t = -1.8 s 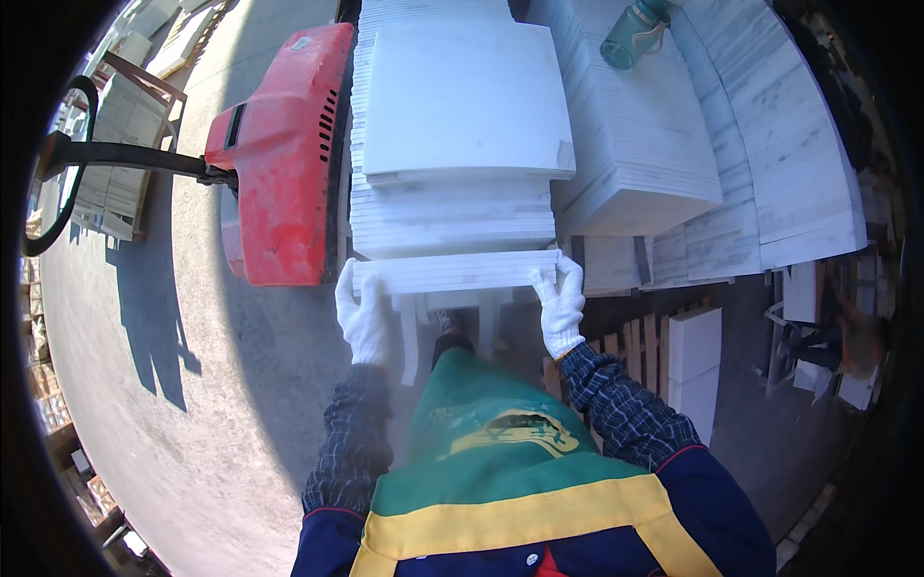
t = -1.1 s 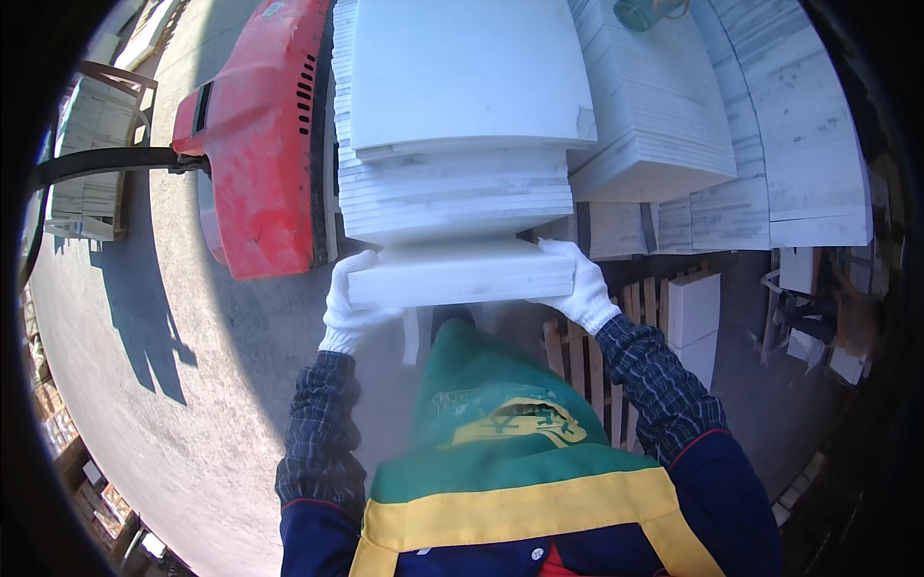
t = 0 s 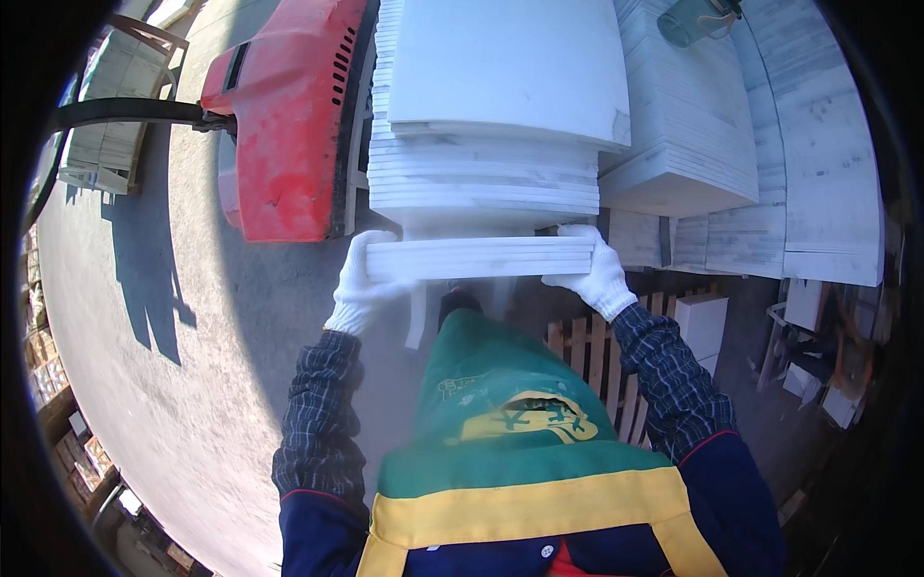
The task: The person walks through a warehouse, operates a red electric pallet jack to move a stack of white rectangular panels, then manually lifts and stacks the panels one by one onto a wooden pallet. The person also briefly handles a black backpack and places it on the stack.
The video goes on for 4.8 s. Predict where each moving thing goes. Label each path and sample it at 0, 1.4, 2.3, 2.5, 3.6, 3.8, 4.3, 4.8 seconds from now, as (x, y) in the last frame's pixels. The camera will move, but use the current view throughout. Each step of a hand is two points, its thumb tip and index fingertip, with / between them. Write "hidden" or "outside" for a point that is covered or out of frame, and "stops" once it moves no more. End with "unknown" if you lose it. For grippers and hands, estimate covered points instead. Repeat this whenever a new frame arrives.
bundle of white marble tiles: (479, 257) (479, 244) (485, 235) (476, 234) (513, 246) (492, 240) stops
left hand: (418, 290)/(385, 240) (414, 261)/(369, 213) (368, 202)/(366, 198) (350, 207)/(345, 202) (459, 246)/(442, 173) (480, 244)/(495, 173) (501, 249)/(513, 194) (512, 359)/(509, 342)
right hand: (548, 275)/(561, 233) (546, 271)/(573, 231) (597, 210)/(576, 199) (586, 203)/(576, 198) (637, 270)/(642, 248) (625, 394)/(620, 388) (552, 462)/(555, 449) (571, 469)/(565, 463)

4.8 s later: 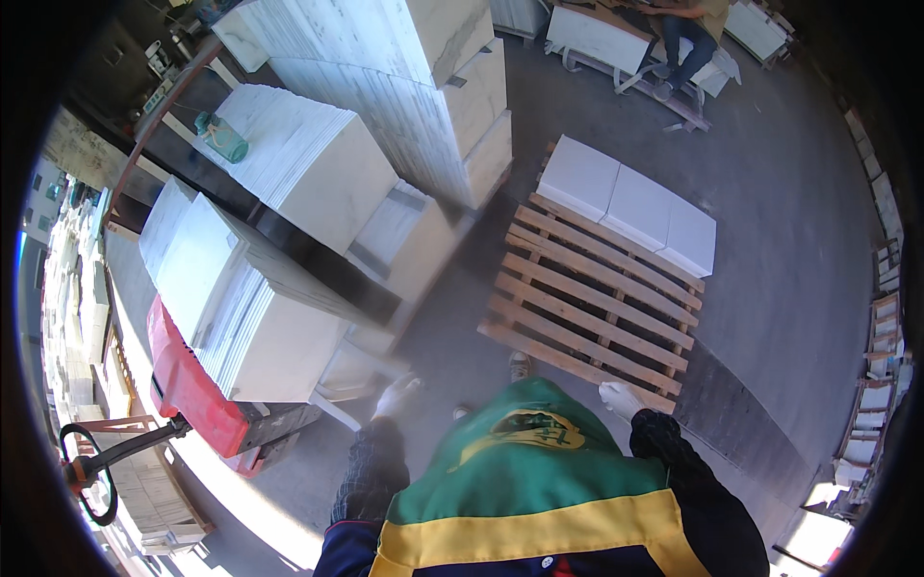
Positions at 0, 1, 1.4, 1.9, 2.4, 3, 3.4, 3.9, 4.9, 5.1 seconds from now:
left hand: (416, 383)/(413, 376) (378, 270)/(379, 270) (382, 254)/(382, 250) (298, 235)/(289, 247) (276, 210)/(280, 221) (281, 215)/(282, 231) (281, 218)/(283, 230) (283, 224)/(278, 240) (266, 232)/(270, 231) (266, 228)/(271, 228)
right hand: (600, 391)/(598, 392) (501, 264)/(505, 264) (508, 209)/(510, 212) (412, 163)/(419, 162) (355, 124)/(357, 130) (357, 122)/(359, 130) (362, 124)/(365, 130) stops

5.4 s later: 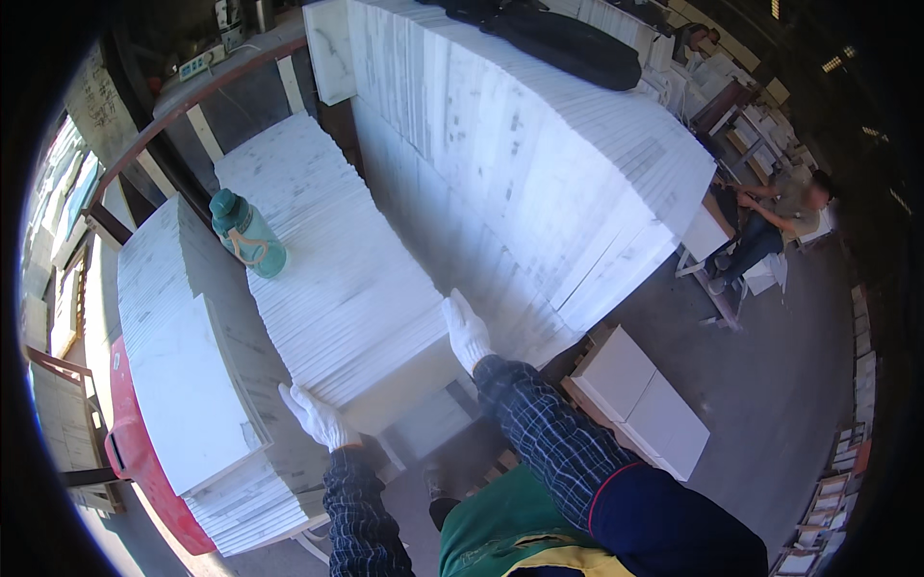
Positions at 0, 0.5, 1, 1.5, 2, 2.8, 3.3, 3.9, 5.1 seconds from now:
bundle of grey-veined white marble tiles: (686, 202) (686, 202) (684, 216) (685, 206) (685, 210) (696, 230) (662, 239) (669, 251) (481, 408)
left hand: (292, 390)/(284, 386) (578, 333)/(528, 270) (585, 260)/(536, 249) (595, 267)/(550, 250) (598, 279)/(566, 252) (638, 300)/(596, 268) (650, 306)/(613, 261) (622, 285)/(601, 274) (418, 436)/(399, 425)
right hand: (446, 313)/(444, 296) (665, 307)/(653, 300) (680, 161)/(660, 161) (686, 166)/(670, 166) (688, 170)/(672, 168) (707, 189)/(683, 178) (659, 208)/(647, 199) (672, 214)/(667, 223) (597, 353)/(571, 353)

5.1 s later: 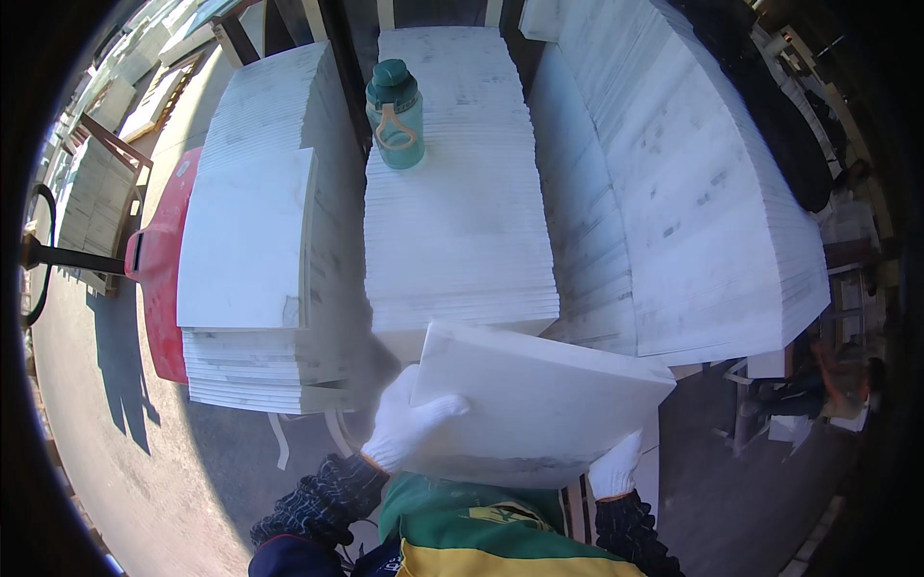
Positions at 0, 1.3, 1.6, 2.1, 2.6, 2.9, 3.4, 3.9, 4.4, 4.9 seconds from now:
bundle of grey-veined white marble tiles: (527, 404) (475, 270) (479, 267) (474, 260) (500, 266) stops
bundle of white marble tiles: (801, 296) (801, 296) (801, 296) (801, 296) (801, 296) (801, 296) (801, 296) (801, 296) (801, 296) (789, 327)
left hand: (462, 401)/(447, 378) (409, 253)/(412, 252) (408, 268)/(399, 255) (401, 248)/(398, 242) (450, 352)/(449, 348) (454, 388)/(462, 390) (445, 352)/(454, 352) (472, 412)/(470, 401) (707, 345)/(694, 278) (729, 316)/(728, 265)
right hand: (643, 412)/(620, 396) (566, 235)/(568, 250) (563, 234)/(561, 253) (560, 233)/(559, 250) (606, 350)/(619, 332) (610, 344)/(582, 337) (586, 320)/(569, 316) (585, 335)/(571, 329) (776, 326)/(772, 318) (805, 264)/(790, 264)

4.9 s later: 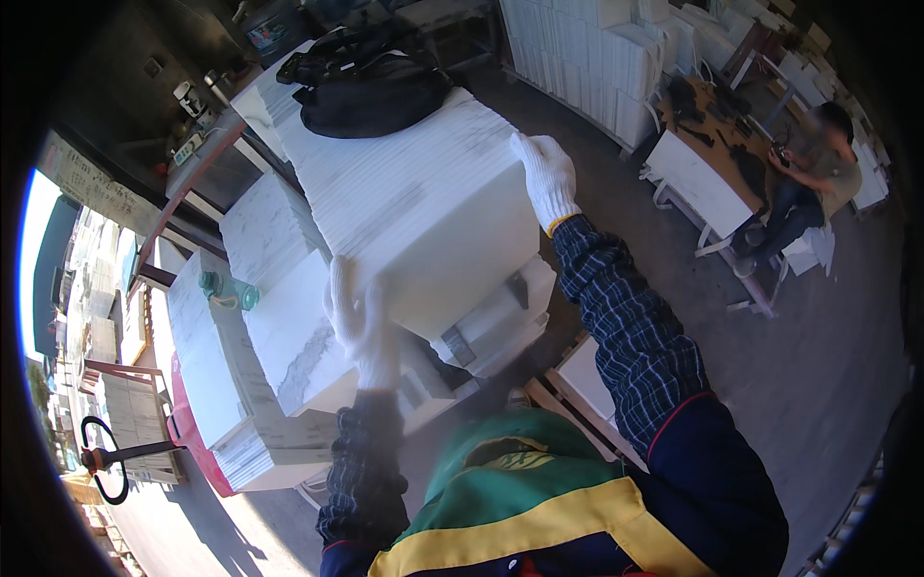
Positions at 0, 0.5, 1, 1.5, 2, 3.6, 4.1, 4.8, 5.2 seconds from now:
bundle of white marble tiles: (450, 238) (444, 237) (453, 236) (487, 266) (499, 290) (320, 341) (309, 340) (292, 341) (292, 341)
left hand: (376, 284)/(338, 259) (382, 286)/(348, 262) (393, 299)/(341, 285) (416, 334)/(395, 316) (416, 353)/(416, 343) (274, 346)/(280, 343) (270, 360)/(269, 354) (276, 358)/(250, 340) (356, 343)/(331, 297)
right hand: (515, 137)/(520, 147) (526, 137)/(527, 148) (537, 146)/(533, 155) (559, 195)/(536, 198) (578, 251)/(575, 243) (362, 291)/(368, 297) (344, 294)/(356, 300) (370, 365)/(377, 358) (497, 313)/(497, 315)

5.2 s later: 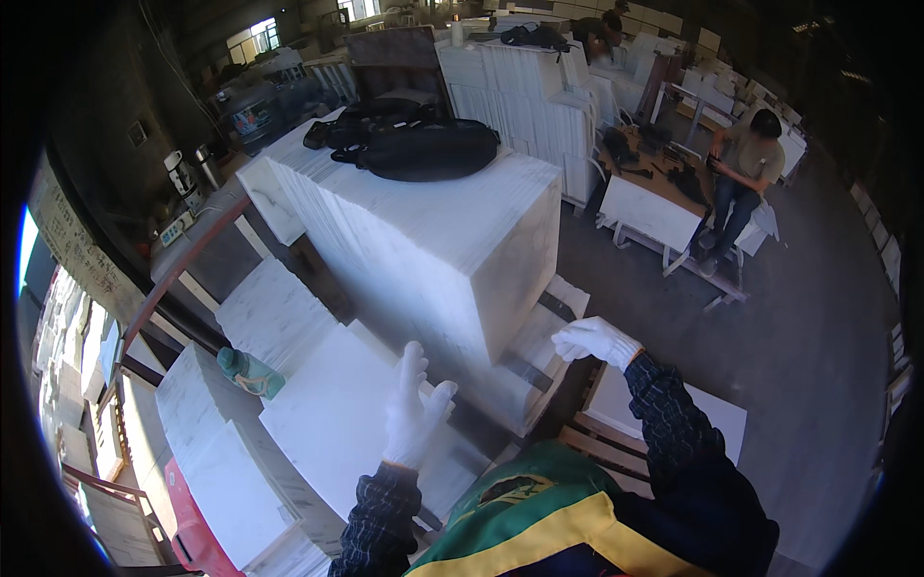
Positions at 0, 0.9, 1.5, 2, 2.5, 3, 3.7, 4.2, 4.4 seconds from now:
bundle of white marble tiles: (517, 267) (520, 242) (514, 246) (522, 249) (533, 261) (536, 264) (521, 263) (517, 263) (512, 268)
left hand: (447, 388)/(408, 347) (468, 305)/(420, 301) (476, 298)/(421, 308) (479, 306)/(423, 305) (494, 324)/(451, 307) (519, 321)/(466, 315) (464, 309)/(422, 311) (440, 300)/(387, 309) (441, 279)/(391, 284)
right hand: (561, 333)/(555, 341) (531, 179)/(521, 181) (535, 176)/(528, 179) (552, 180)/(541, 182) (577, 189)/(555, 195) (570, 180)/(546, 191) (553, 178)/(534, 188) (568, 204)/(556, 208) (551, 215)/(540, 226)

